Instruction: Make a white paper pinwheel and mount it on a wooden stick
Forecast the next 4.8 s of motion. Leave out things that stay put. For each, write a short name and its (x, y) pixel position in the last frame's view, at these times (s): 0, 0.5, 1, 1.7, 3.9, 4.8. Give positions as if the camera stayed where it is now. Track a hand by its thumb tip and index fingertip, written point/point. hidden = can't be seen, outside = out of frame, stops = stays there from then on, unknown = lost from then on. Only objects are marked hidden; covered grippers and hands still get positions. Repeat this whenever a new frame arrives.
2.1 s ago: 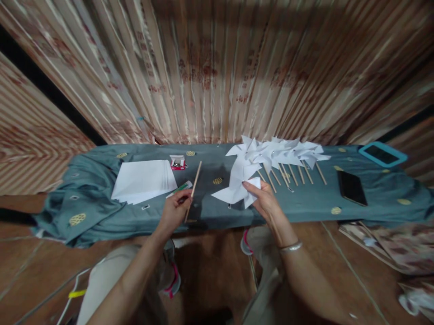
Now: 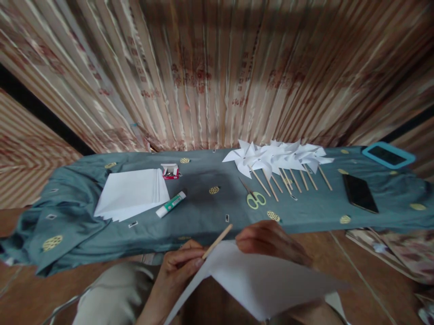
white paper pinwheel: (248, 275) (247, 264) (244, 260) (224, 274) (245, 272) (225, 232)
wooden stick: (205, 255) (207, 253) (201, 242) (192, 226) (217, 253) hidden
right hand: (261, 269)/(239, 251) (257, 258)/(239, 246) (253, 260)/(238, 243) (238, 262)/(225, 265) (249, 255)/(238, 252) (234, 227)/(232, 230)

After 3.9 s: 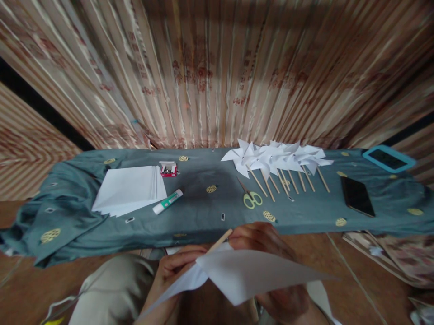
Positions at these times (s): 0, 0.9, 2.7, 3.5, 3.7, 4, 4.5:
white paper pinwheel: (234, 271) (218, 231) (206, 212) stops
wooden stick: (210, 251) hidden (198, 251) (200, 246) (199, 246) (202, 246) (204, 247)
right hand: (239, 254)/(228, 251) (228, 227)/(225, 229) (208, 213)/(211, 211) stops

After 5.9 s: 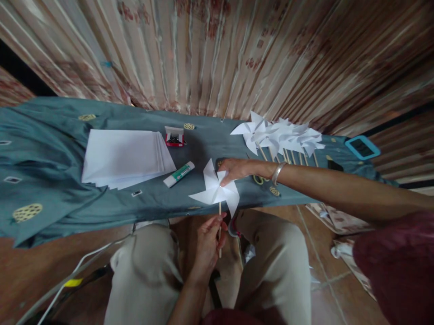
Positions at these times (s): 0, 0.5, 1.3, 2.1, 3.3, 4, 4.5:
white paper pinwheel: (219, 186) (219, 186) (219, 186) (226, 180) (228, 169) (221, 168) (210, 158)
wooden stick: (220, 221) (221, 216) (221, 215) (223, 225) (225, 212) (222, 213) (217, 209)
left hand: (225, 215)/(227, 215) (225, 212)/(229, 215) (224, 213)/(228, 217) (231, 219)/(230, 217) (234, 211)/(229, 206) (226, 208)/(223, 198) (223, 204)/(216, 194)
right hand: (221, 187)/(224, 185) (222, 186)/(223, 184) (221, 187)/(225, 185) (230, 178)/(226, 151) (246, 187)/(241, 173) (234, 193)/(226, 190) (214, 223)/(214, 228)

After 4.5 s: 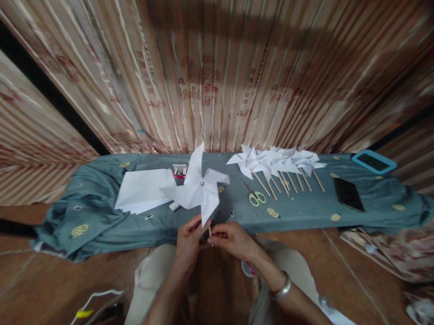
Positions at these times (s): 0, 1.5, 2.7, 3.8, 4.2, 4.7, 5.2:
white paper pinwheel: (202, 184) (216, 188) (219, 189) (215, 188) (215, 186) (215, 186) (217, 189)
wooden stick: (209, 227) (213, 221) (216, 224) (216, 220) stops
left hand: (212, 221)/(209, 214) (216, 231)/(215, 225) (219, 232)/(219, 227) (219, 232)/(219, 226) (219, 231)/(219, 224) (217, 228)/(218, 228) (220, 231)/(220, 226)
right hand: (209, 241)/(209, 247) (236, 206)/(237, 199) (249, 197)/(251, 187) unknown

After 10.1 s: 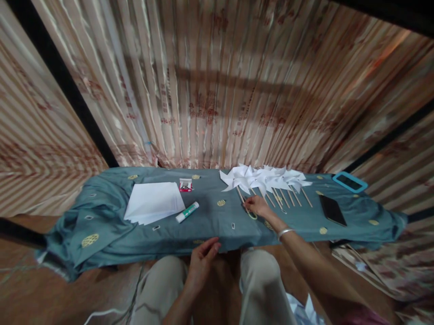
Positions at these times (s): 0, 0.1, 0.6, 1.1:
left hand: (221, 244)/(220, 239) (221, 244)/(220, 239) (219, 244)/(218, 238) (223, 245)/(222, 250)
right hand: (245, 205)/(245, 210) (245, 204)/(245, 210) (246, 203)/(246, 205) (297, 265)/(293, 275)

